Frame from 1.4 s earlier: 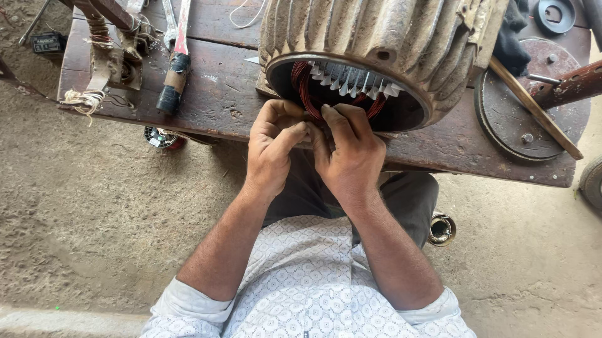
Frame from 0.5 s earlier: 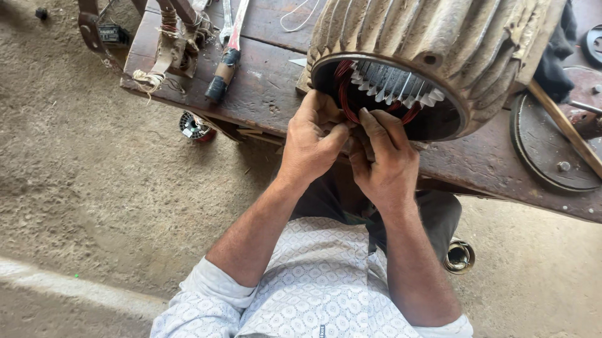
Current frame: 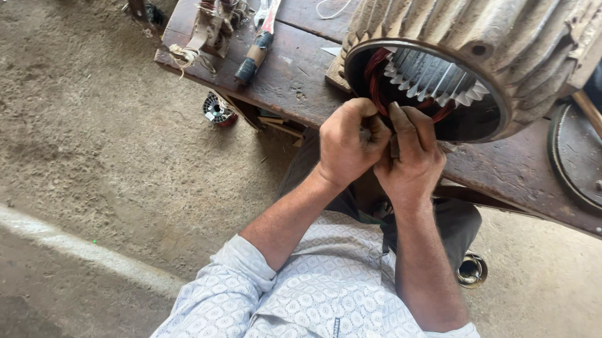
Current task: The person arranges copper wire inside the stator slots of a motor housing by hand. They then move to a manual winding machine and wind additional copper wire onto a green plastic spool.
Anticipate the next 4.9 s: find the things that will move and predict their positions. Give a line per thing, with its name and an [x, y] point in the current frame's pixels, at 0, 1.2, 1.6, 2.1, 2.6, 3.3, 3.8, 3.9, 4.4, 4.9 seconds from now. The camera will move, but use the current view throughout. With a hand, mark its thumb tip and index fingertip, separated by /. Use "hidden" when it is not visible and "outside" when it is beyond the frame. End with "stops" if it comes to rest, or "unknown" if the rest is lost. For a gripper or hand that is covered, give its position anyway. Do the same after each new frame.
left hand: [376, 113]/[371, 105] [364, 120]/[358, 83] [375, 114]/[359, 90] [368, 114]/[354, 94] [368, 112]/[356, 98] [369, 113]/[351, 95] [366, 115]/[351, 95] [362, 117]/[350, 96] [354, 118]/[346, 101] [357, 106]/[327, 71]
right hand: [386, 127]/[393, 105] [374, 126]/[394, 105] [366, 119]/[390, 107] [379, 126]/[391, 106] [370, 119]/[389, 106] [366, 121]/[392, 106] [380, 121]/[389, 104] [379, 119]/[390, 104] [383, 113]/[387, 106] [417, 150]/[428, 147]

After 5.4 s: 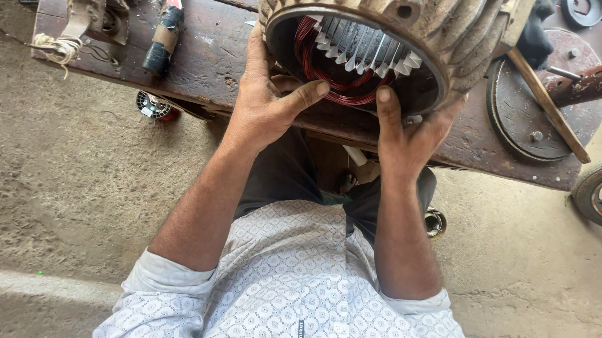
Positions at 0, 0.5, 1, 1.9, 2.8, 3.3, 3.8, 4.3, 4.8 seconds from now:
finned metal motor housing: [386, 39] [387, 39] [366, 42] [366, 42] [386, 17] [390, 18] [384, 9] [386, 5] [389, 7]
copper wire coil: [340, 90] [342, 85] [347, 98] [365, 91] [339, 86] [340, 85] [346, 87] [333, 85] [334, 83]
left hand: [328, 89]/[278, 11] [328, 81]/[278, 26] [330, 103]/[352, 86] [350, 109]/[362, 89] [320, 89]/[279, 22] [322, 75]/[288, 44] [324, 59]/[263, 4] [314, 46]/outside [314, 47]/outside
right hand: [382, 94]/[451, 81] [375, 85]/[415, 72] [347, 158]/[374, 120] [343, 140]/[366, 97] [360, 90]/[456, 69] [366, 90]/[423, 74] [382, 125]/[442, 106] [351, 112]/[353, 90] [345, 107]/[350, 86]

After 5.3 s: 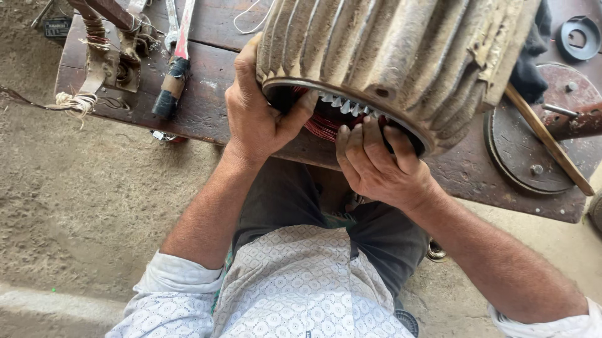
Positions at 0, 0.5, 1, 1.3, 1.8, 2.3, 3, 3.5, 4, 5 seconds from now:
finned metal motor housing: [390, 58] [383, 65] [382, 65] [390, 22] [365, 8] [371, 37] [368, 47] [363, 47] [367, 34] [372, 38]
copper wire coil: [325, 126] [330, 129] [337, 126] [419, 147] stops
left hand: [314, 86]/[262, 36] [313, 87]/[260, 34] [315, 93]/[269, 44] [231, 21]/outside outside outside outside [271, 23]/[271, 7] [264, 28]/outside [263, 32]/outside
right hand: [337, 145]/[350, 127] [332, 153]/[334, 145] [365, 134]/[456, 120] [366, 130]/[478, 89] [406, 119]/[504, 83] [443, 79]/[488, 34] [410, 114]/[499, 74] [430, 111]/[507, 66] [436, 104]/[529, 86] [435, 121]/[471, 93]

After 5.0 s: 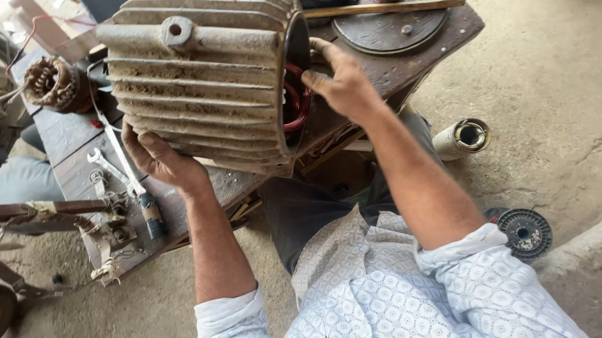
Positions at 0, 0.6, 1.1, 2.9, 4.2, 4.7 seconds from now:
finned metal motor housing: [205, 83] [196, 83] [203, 87] [211, 100] [206, 79] [211, 57]
left hand: [145, 141]/[134, 117] [153, 171]/[152, 142] [227, 169]/[152, 168] [193, 172]/[116, 126] [184, 133]/[103, 137] [184, 128]/[102, 125]
right hand: [301, 78]/[303, 43] [295, 79]/[300, 51] [307, 36]/[299, 24] outside [319, 7]/[302, 3] outside/[251, 7]

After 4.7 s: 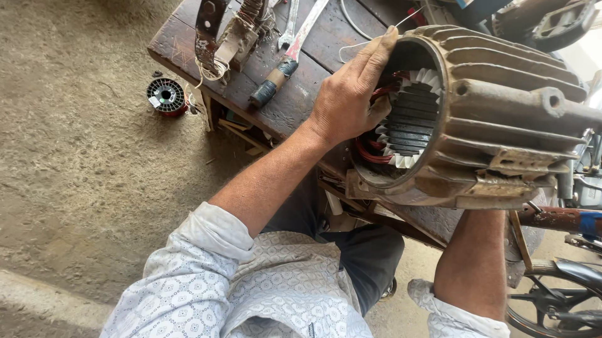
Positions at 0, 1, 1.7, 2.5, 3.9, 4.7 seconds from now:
copper wire coil: [371, 141] [371, 141] [371, 141] [371, 141] [374, 127] [374, 115]
left hand: [381, 99]/[390, 29] [365, 94]/[376, 34] [380, 81]/[392, 33] [409, 43]/[402, 52] [378, 112]/[387, 64] [359, 136]/[380, 43]
right hand: [506, 119]/[485, 112] [496, 103]/[473, 93] [485, 93]/[460, 82] [482, 125]/[458, 114] [492, 134]/[464, 122] [494, 116]/[464, 102]

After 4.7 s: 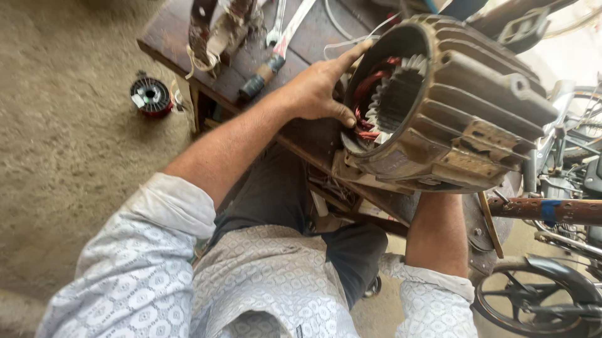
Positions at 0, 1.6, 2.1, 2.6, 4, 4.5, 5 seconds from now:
finned metal motor housing: [447, 105] hidden hidden hidden [388, 73] [410, 68] [403, 112]
copper wire coil: [363, 103] [406, 158] [406, 161] [419, 164] [431, 168] stops
right hand: [471, 106]/[443, 95] [429, 168]/[428, 173] [421, 154]/[428, 165] [420, 164]/[432, 158] [438, 150]/[451, 150] [437, 173]/[451, 165] [428, 190]/[427, 187]

